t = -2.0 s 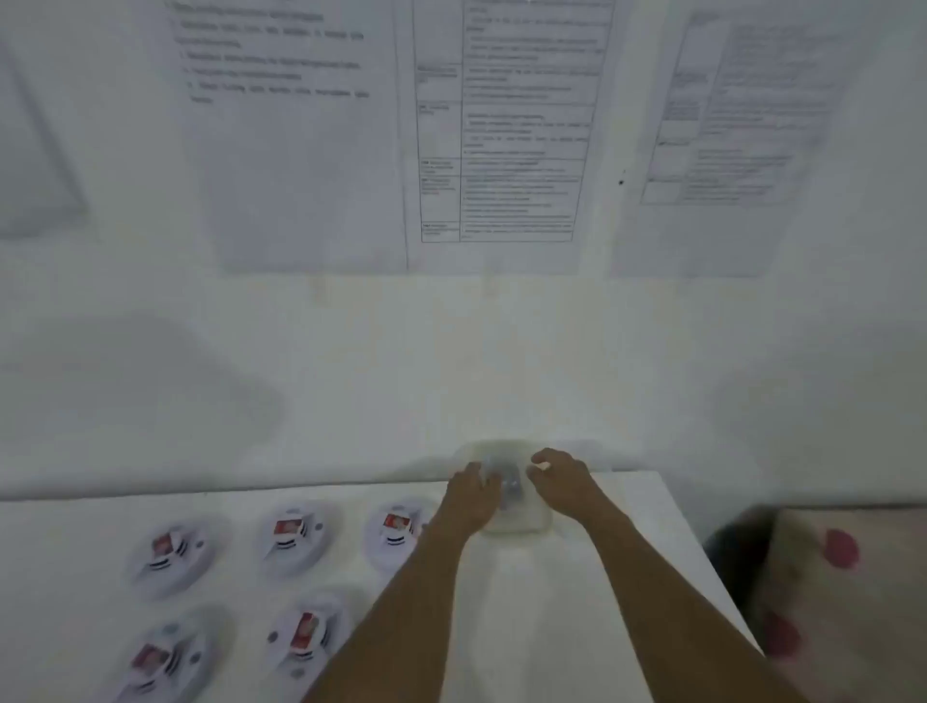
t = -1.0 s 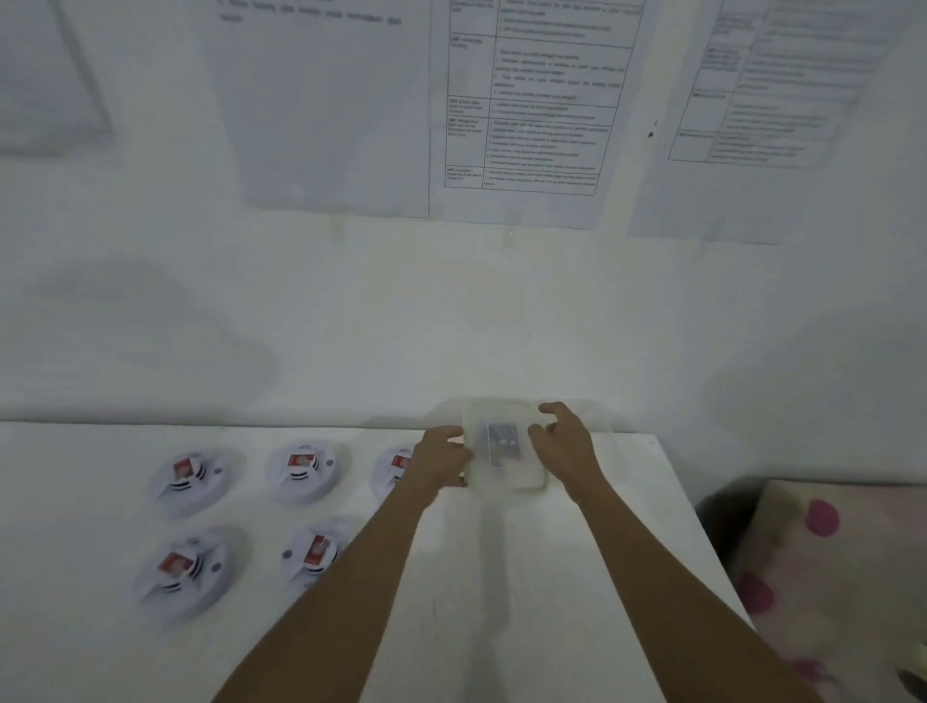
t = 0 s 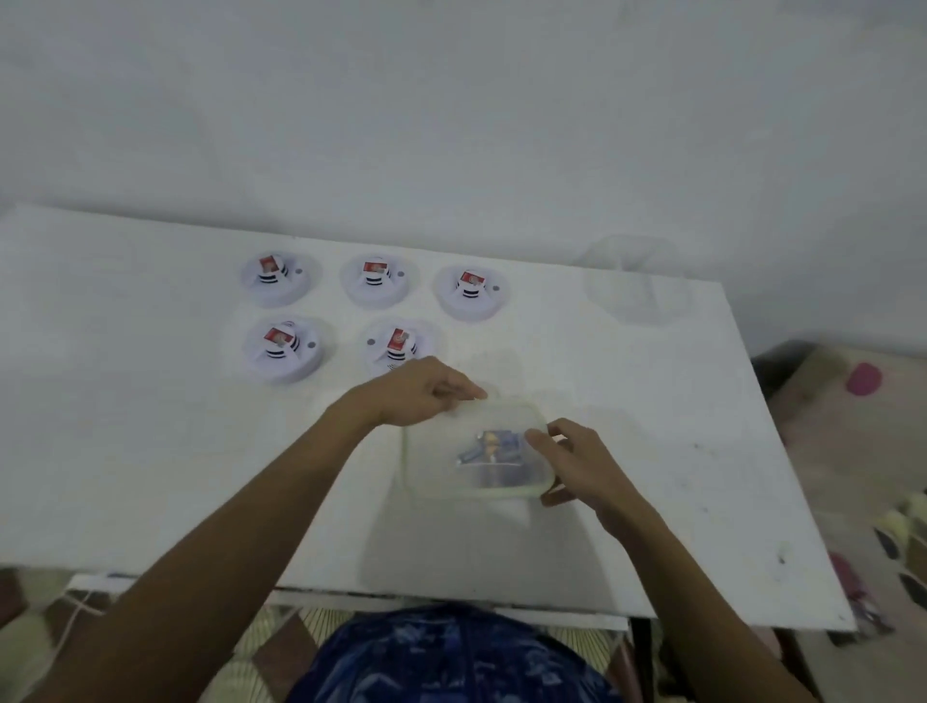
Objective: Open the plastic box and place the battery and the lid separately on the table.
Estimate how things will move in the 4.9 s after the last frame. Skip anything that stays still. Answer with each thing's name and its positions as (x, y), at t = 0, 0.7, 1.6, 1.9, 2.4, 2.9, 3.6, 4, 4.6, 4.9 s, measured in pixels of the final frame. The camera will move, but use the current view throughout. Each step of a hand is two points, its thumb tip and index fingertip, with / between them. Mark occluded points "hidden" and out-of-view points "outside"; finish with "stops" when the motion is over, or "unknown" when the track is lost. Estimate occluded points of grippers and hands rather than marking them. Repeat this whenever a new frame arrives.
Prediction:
clear lid with green rim: (478, 448) (477, 451) (478, 451) (485, 451) (484, 457) (481, 459) (481, 457) (513, 398) (500, 413) (510, 401)
left hand: (448, 400)/(479, 394) (421, 409)/(414, 428) (422, 405)/(416, 437) (422, 416)/(410, 384) (439, 435)/(446, 438) (450, 445)/(454, 452) (446, 441)/(438, 445) (429, 401)/(440, 400) (413, 408)/(450, 406) (429, 420)/(427, 388)
right hand: (528, 427)/(532, 445) (532, 435)/(531, 458) (527, 436)/(534, 399) (534, 450)/(565, 483) (512, 453)/(514, 451) (511, 455)/(506, 460) (515, 448)/(523, 454) (578, 402)/(572, 411) (537, 426)/(534, 399) (553, 414)/(542, 387)

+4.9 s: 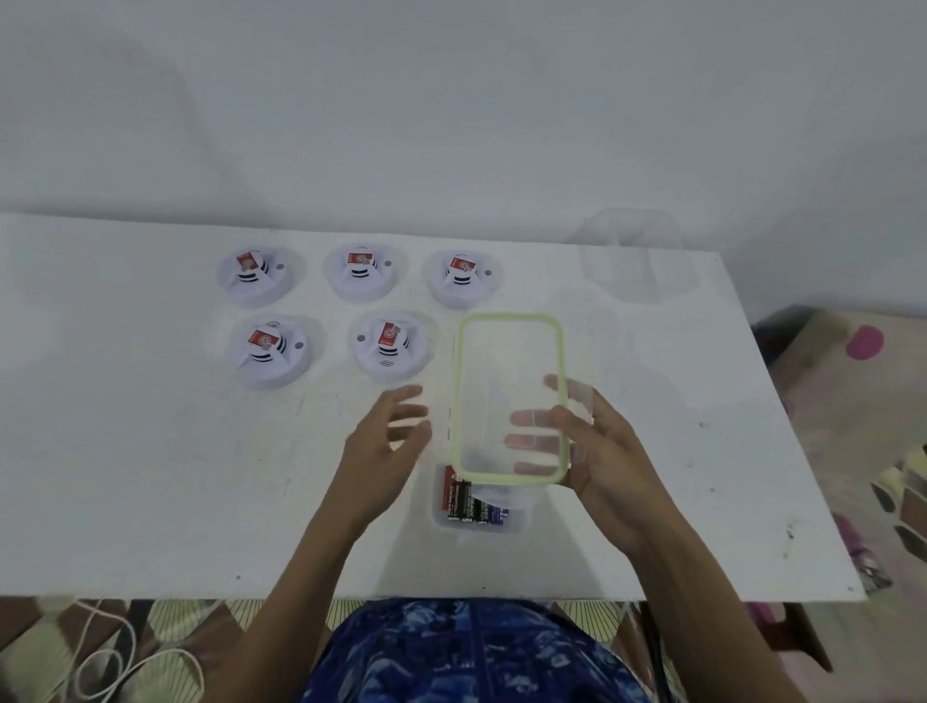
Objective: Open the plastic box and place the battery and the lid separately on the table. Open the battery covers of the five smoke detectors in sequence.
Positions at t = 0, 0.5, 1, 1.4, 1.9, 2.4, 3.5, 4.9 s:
clear plastic battery box: (481, 464) (499, 432) (570, 301) (576, 261) (570, 251) stops
clear lid with green rim: (510, 397) (576, 383) (729, 286) (749, 263) (704, 273) stops
white round smoke detector: (390, 344) (390, 344) (390, 344) (390, 344) (390, 344) (390, 344) (399, 340) (343, 339)
left hand: (426, 420)/(423, 386) (462, 418)/(464, 391) (522, 294)/(510, 277) (536, 260)/(527, 251) (536, 247)/(524, 235) (544, 230)/(528, 231) (411, 366)/(385, 315) (305, 305)/(363, 300)
right hand: (556, 408)/(543, 380) (622, 393)/(610, 374) (766, 291)/(752, 282) (781, 272)/(768, 266) (740, 279)/(742, 279) (743, 269)/(760, 265) (431, 330)/(424, 319) (343, 365)/(347, 326)

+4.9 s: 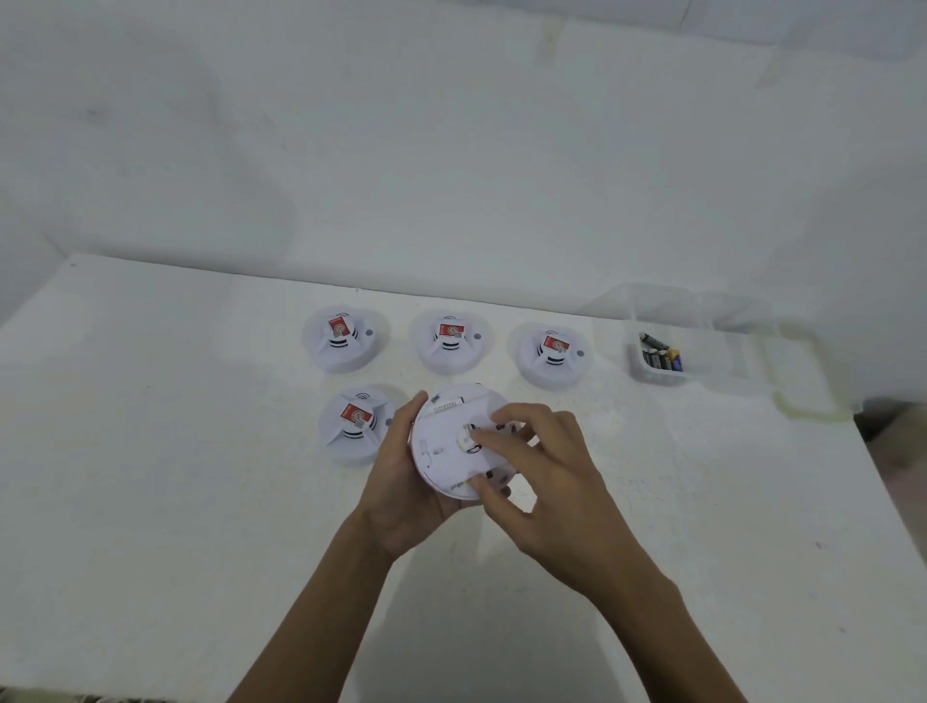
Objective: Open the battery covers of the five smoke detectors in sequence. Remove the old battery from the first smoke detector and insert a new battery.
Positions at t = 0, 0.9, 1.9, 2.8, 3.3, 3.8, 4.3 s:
white round smoke detector: (462, 441) (469, 443) (466, 434) (453, 425) (454, 424) (457, 429) (461, 434)
white detector battery cover: (468, 439) (478, 441) (479, 433) (557, 408) (543, 478) (553, 493) (553, 493)
left hand: (424, 400)/(485, 399) (429, 408)/(482, 392) (435, 407)/(469, 386) (416, 389)/(460, 373) (415, 390)/(467, 375) (428, 393)/(471, 376) (414, 405)/(467, 388)
right hand: (474, 481)/(475, 434) (436, 447)/(504, 391) (438, 444)/(495, 377) (560, 409)/(563, 391) (554, 472)/(552, 491) (548, 455)/(558, 444) (463, 428)/(491, 399)

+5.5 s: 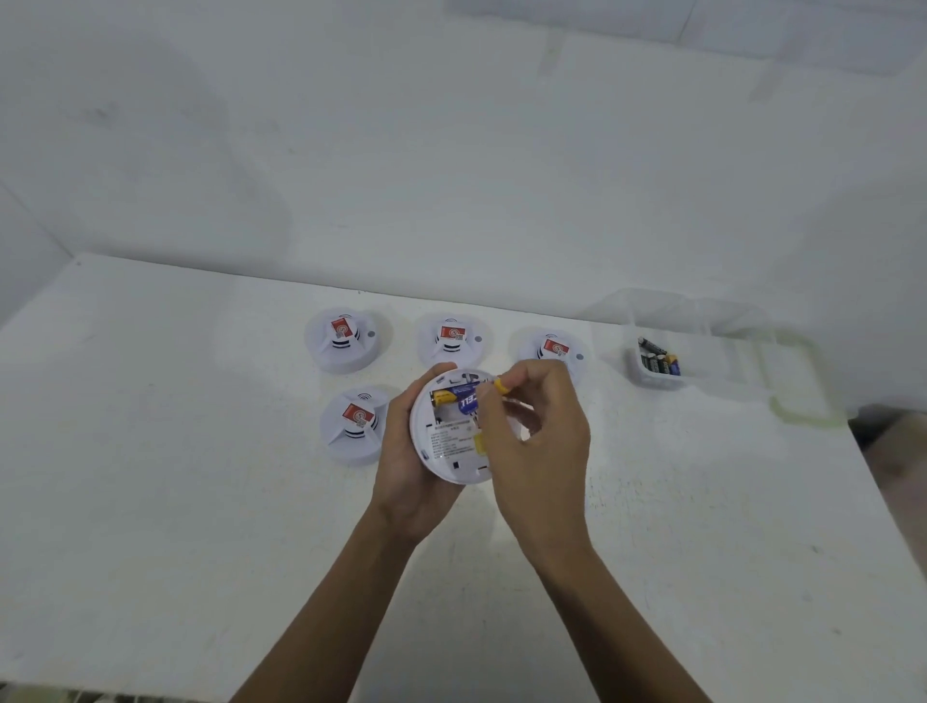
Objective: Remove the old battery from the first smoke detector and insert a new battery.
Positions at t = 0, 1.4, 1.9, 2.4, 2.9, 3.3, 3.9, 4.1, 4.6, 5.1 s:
white round smoke detector: (462, 426) (483, 446) (509, 422) (607, 427) (661, 419) (662, 418) (658, 414) (656, 414) (652, 416) (636, 422)
blue and yellow batteries: (471, 394) (481, 413) (596, 367) (734, 346) (731, 372) (719, 369) stops
black Eveready battery: hidden hidden hidden hidden hidden hidden hidden (656, 354) (671, 348) (701, 334)
black Eveready battery: hidden hidden hidden hidden hidden hidden hidden (662, 358) (682, 349) (722, 331)
left hand: (421, 395)/(457, 374) (451, 404)/(496, 396) (491, 379)/(531, 369) (588, 385)/(635, 383) (657, 381)/(674, 377) (663, 383)/(668, 375) (657, 381)/(663, 373) (655, 381)/(662, 372) (655, 384)/(655, 373) (638, 388)/(647, 375)
right hand: (482, 386)/(499, 381) (475, 412)/(471, 407) (567, 370)/(572, 361) (722, 335)/(714, 330) (727, 364)/(717, 356) (738, 336)/(731, 341) (658, 362)/(666, 366) (658, 361)/(655, 355) (669, 365)/(671, 352) (708, 334)/(708, 316)

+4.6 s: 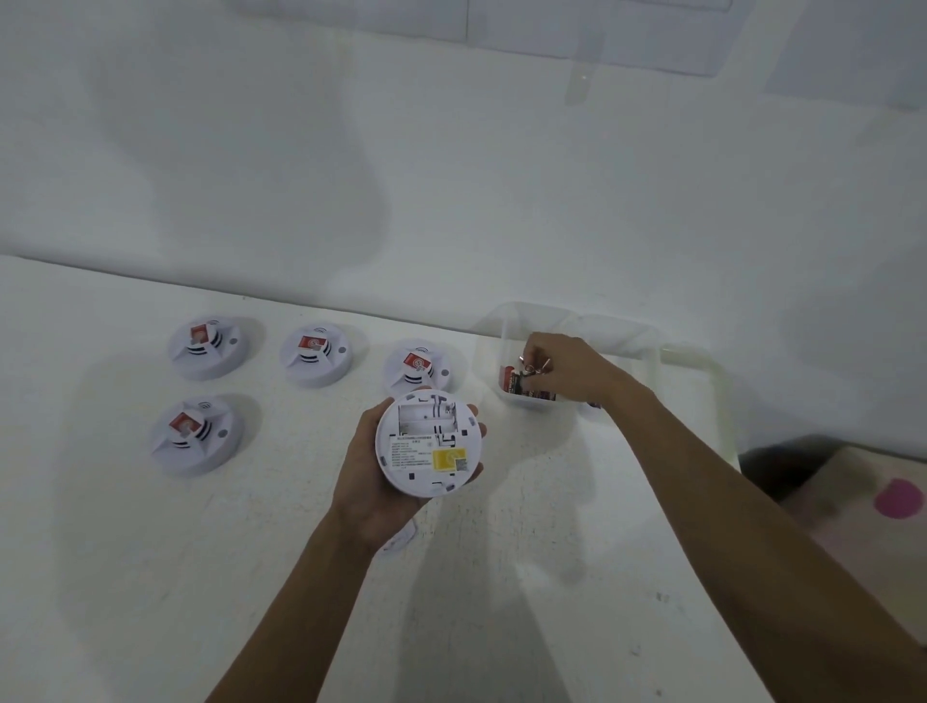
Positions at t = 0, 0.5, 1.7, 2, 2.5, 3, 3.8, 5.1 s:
white round smoke detector: (429, 444) (394, 450) (271, 467) (240, 459) (216, 455) (203, 433) (224, 426) (226, 430)
black Eveready battery: (530, 367) (492, 357) (254, 433) (241, 422) (222, 418) (204, 398) (227, 389) (228, 397)
black Eveready battery: (542, 368) (513, 354) hidden hidden (241, 401) (218, 406) (197, 406) (227, 412)
left hand: (413, 410)/(460, 396) (379, 414)/(434, 398) (248, 413)/(291, 422) (222, 409)/(260, 414) (197, 405)/(255, 406) (170, 391)/(234, 380) (193, 384)/(250, 375) (200, 387)/(271, 383)
right hand: (527, 385)/(530, 371) (497, 356)/(501, 337) (283, 434)/(234, 416) (271, 438)/(209, 405) (219, 408)/(226, 392) (212, 406)/(236, 390) (198, 415)/(236, 400) (338, 458)/(356, 435)

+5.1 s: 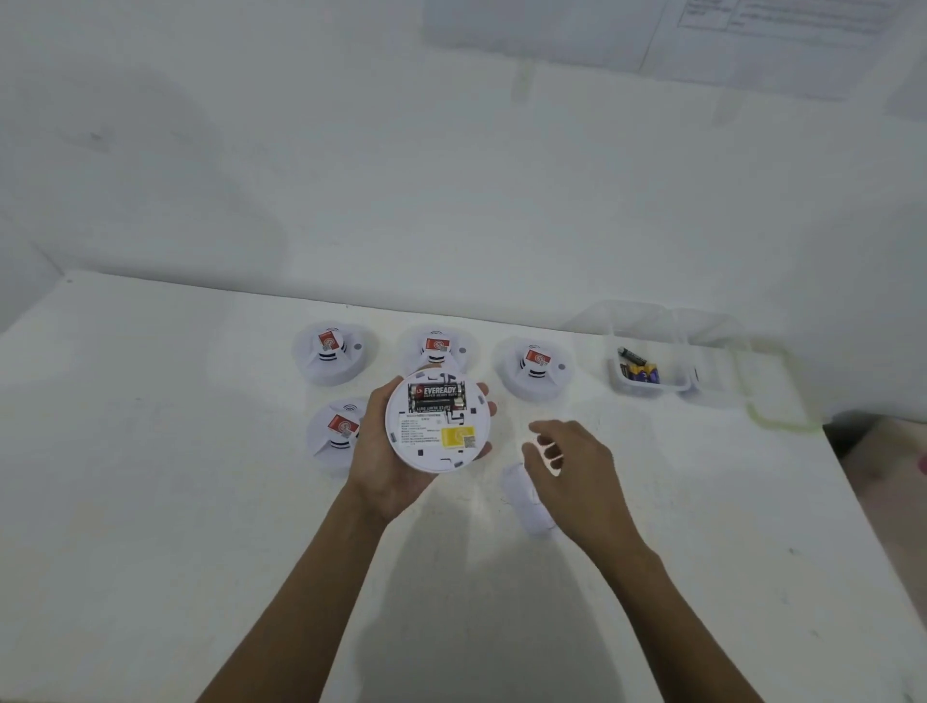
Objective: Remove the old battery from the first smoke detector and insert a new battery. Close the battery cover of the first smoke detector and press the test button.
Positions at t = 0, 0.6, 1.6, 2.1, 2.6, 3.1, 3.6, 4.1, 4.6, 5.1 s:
white round smoke detector: (437, 420) (440, 428) (443, 427) (442, 425) (442, 422) (444, 419) (447, 421) (449, 411) (489, 398) (489, 401)
white detector battery cover: (527, 497) (531, 484) (471, 422) (448, 422) (448, 420) (448, 417) (454, 420) (469, 411) hidden hidden
left hand: (415, 382)/(469, 376) (420, 389)/(463, 382) (411, 393)/(447, 378) (405, 394)/(439, 379) (407, 386)/(442, 372) (402, 390)/(435, 369) (416, 387)/(446, 369) (420, 371)/(448, 357) (446, 393)/(453, 355) (454, 400)/(456, 353)
right hand: (527, 442)/(532, 422) (513, 487)/(551, 467) (433, 439)/(470, 398) (410, 445)/(446, 408) (415, 441)/(448, 403) (412, 431)/(449, 396) (415, 407)/(460, 375) (426, 439)/(465, 387) (527, 403)/(512, 378) (523, 409)/(519, 380)

